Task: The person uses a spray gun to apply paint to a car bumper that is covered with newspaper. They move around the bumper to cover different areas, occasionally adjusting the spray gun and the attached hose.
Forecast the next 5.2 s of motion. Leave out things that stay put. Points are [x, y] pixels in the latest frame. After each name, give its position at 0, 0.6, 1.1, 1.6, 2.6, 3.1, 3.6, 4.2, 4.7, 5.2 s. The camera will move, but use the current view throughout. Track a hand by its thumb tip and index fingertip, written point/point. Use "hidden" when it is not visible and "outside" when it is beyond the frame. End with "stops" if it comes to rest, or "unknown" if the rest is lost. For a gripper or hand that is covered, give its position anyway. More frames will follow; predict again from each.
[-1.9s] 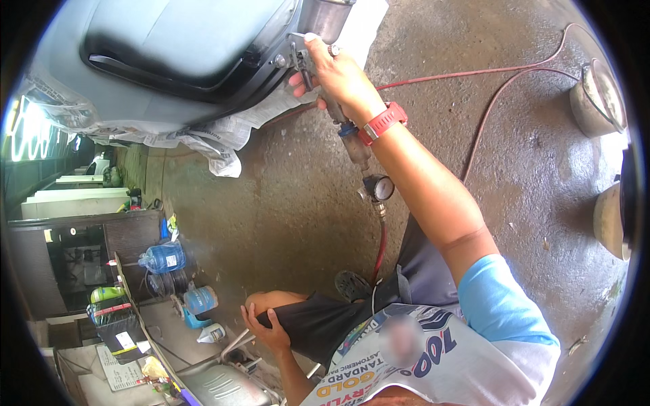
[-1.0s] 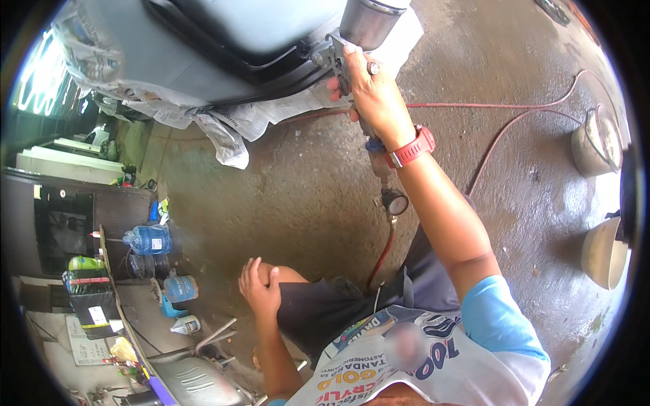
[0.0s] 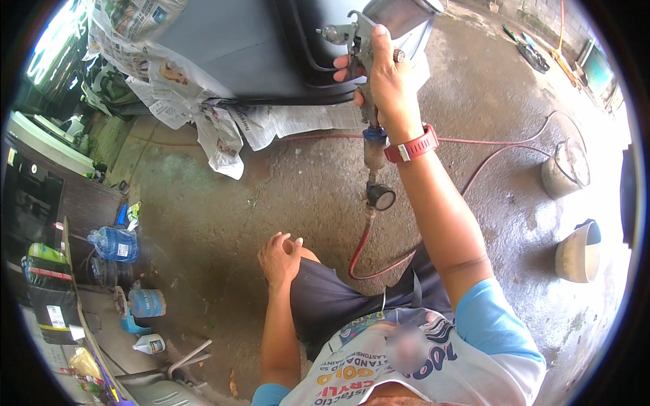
metal spray gun with paint cup and red air hose: [364, 46] [357, 45] outside outside [322, 73] outside [325, 54] [337, 87] [326, 59] [352, 90]
left hand: [298, 241]/[286, 236] [296, 238]/[285, 233] [304, 232]/[292, 227] [319, 223]/[308, 217] [322, 221]/[311, 216] [321, 222]/[310, 217] [319, 223]/[309, 218] [317, 225]/[306, 220] stops
right hand: [378, 26]/[347, 40] [370, 24]/[343, 42] outside outside [311, 88]/[334, 88] outside [315, 55]/[328, 73] [329, 92]/[336, 100] [326, 51]/[322, 67] [357, 85]/[347, 94]

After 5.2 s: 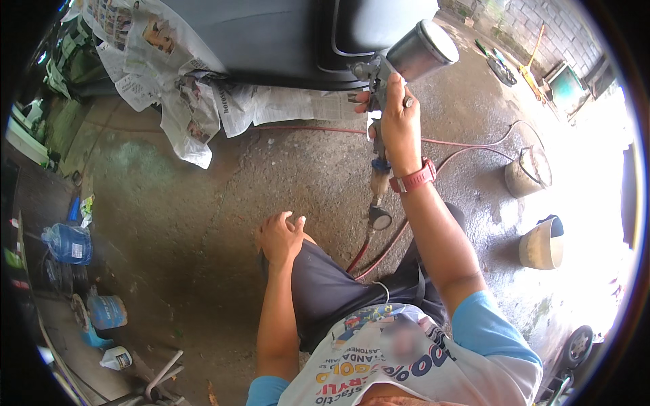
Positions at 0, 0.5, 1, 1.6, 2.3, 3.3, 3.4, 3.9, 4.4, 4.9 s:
metal spray gun with paint cup and red air hose: [382, 77] [415, 36] [392, 92] [367, 100] [383, 102] [297, 93] [279, 93] [254, 103] [297, 124] [283, 115]
left hand: [300, 220]/[288, 215] [299, 221]/[287, 215] [299, 222]/[286, 216] [296, 224]/[283, 218] [297, 224]/[284, 217] [290, 238]/[277, 234] [287, 243]/[275, 239] [287, 225]/[270, 213] [349, 178]/[336, 167] [338, 173]/[325, 166]
right hand: [394, 73]/[371, 80] outside [399, 88]/[377, 98] [365, 107]/[352, 110] [387, 105]/[368, 108] [284, 106]/[289, 105] [263, 105]/[270, 103] [246, 118]/[256, 106] [292, 138]/[296, 117] [274, 125]/[281, 108]

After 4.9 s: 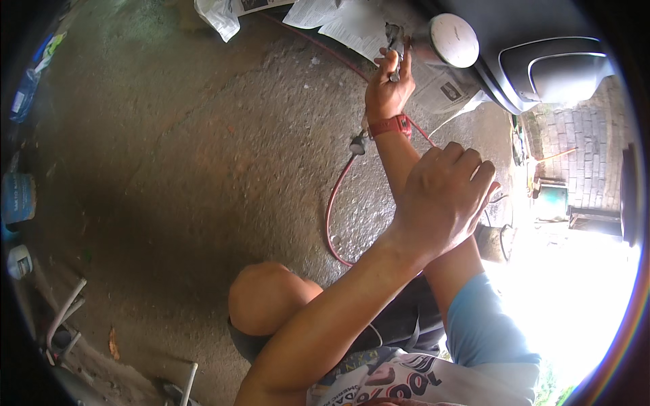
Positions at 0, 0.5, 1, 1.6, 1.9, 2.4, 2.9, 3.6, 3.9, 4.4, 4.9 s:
metal spray gun with paint cup and red air hose: [404, 49] [384, 5] outside [474, 115] [485, 130] [514, 164] [472, 88] outside outside outside outside
left hand: [491, 186]/[486, 168] [479, 143]/[474, 126] [468, 114]/[459, 105] [425, 89]/[420, 87] [433, 82]/[417, 83] [486, 150]/[479, 138] [459, 164]/[447, 141] outside/[342, 19] outside outside outside/[301, 6]
right hand: [388, 50]/[404, 40] [366, 2]/outside outside [482, 127]/[455, 106] [499, 150]/[469, 128] [523, 178]/[503, 155] [479, 95]/[458, 75] [343, 25]/[371, 11] [351, 172]/[377, 143] [336, 201]/[359, 179] [336, 202]/[357, 184]

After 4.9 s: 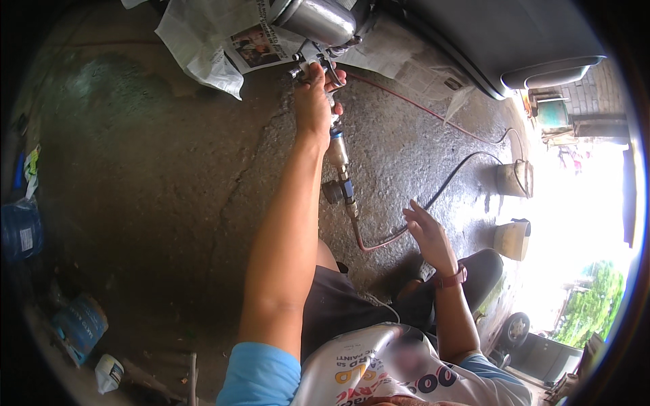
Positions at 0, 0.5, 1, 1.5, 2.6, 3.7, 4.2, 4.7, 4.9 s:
metal spray gun with paint cup and red air hose: [317, 56] [394, 71] [458, 124] [434, 84] [429, 78] [394, 92] [493, 154] [492, 152] [486, 150]
left hand: [315, 60]/[331, 66] [408, 92]/[397, 81] [443, 141]/[420, 112] [323, 63]/[348, 67] [348, 62]/[368, 69] [353, 63]/[367, 70] [336, 63]/[349, 66] [347, 48]/[347, 49] [419, 61]/[379, 48]
right hand: [408, 223]/[413, 200] [421, 189]/[429, 162] [464, 134]/[447, 117] [460, 85]/[415, 73] [428, 86]/[410, 76] [373, 91]/[380, 82] [477, 159]/[479, 152] [490, 158]/[483, 146] [480, 159]/[481, 146]

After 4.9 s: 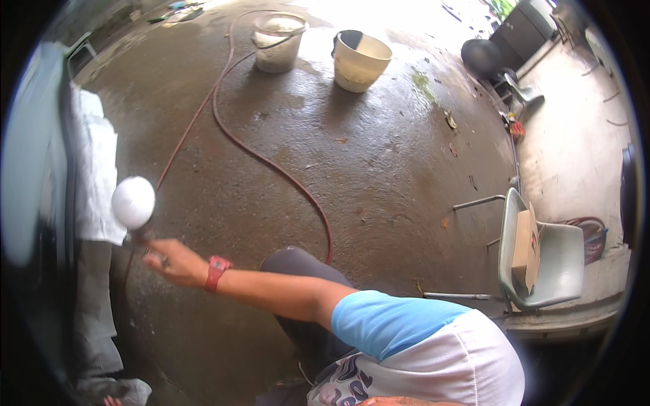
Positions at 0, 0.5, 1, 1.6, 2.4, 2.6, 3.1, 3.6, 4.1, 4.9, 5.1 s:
metal spray gun with paint cup and red air hose: [140, 233] [140, 260] [169, 207] [149, 233] [146, 234] [146, 239] [149, 234] [132, 253] [118, 208] [121, 285] [118, 224]
left hand: outside/[105, 402] [186, 361]/[160, 346] [191, 344]/[168, 332] [209, 338]/[186, 326] [211, 337]/[190, 327] [205, 338]/[186, 328] [199, 344]/[181, 334] [195, 380]/[178, 369] [196, 388]/[182, 382] [201, 386]/[185, 380] [202, 389]/[186, 383]
right hand: [146, 261]/[137, 239] [151, 275]/[143, 264] [177, 221]/[165, 206] [159, 245]/[146, 233] [159, 247]/[145, 234] [157, 248]/[143, 237] [160, 245]/[148, 232] [138, 253]/[129, 257] [122, 207]/[120, 228] [131, 289]/[118, 286] [121, 228]/[120, 242]

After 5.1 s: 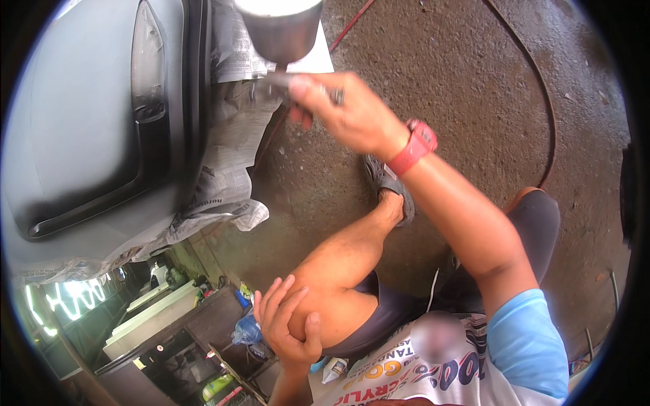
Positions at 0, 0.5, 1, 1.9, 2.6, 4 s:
metal spray gun with paint cup and red air hose: [282, 79] outside outside [251, 140] [254, 30] outside
right hand: [286, 91]/[284, 100] outside outside/[286, 2] [256, 172]/[267, 145] outside/[277, 42] outside

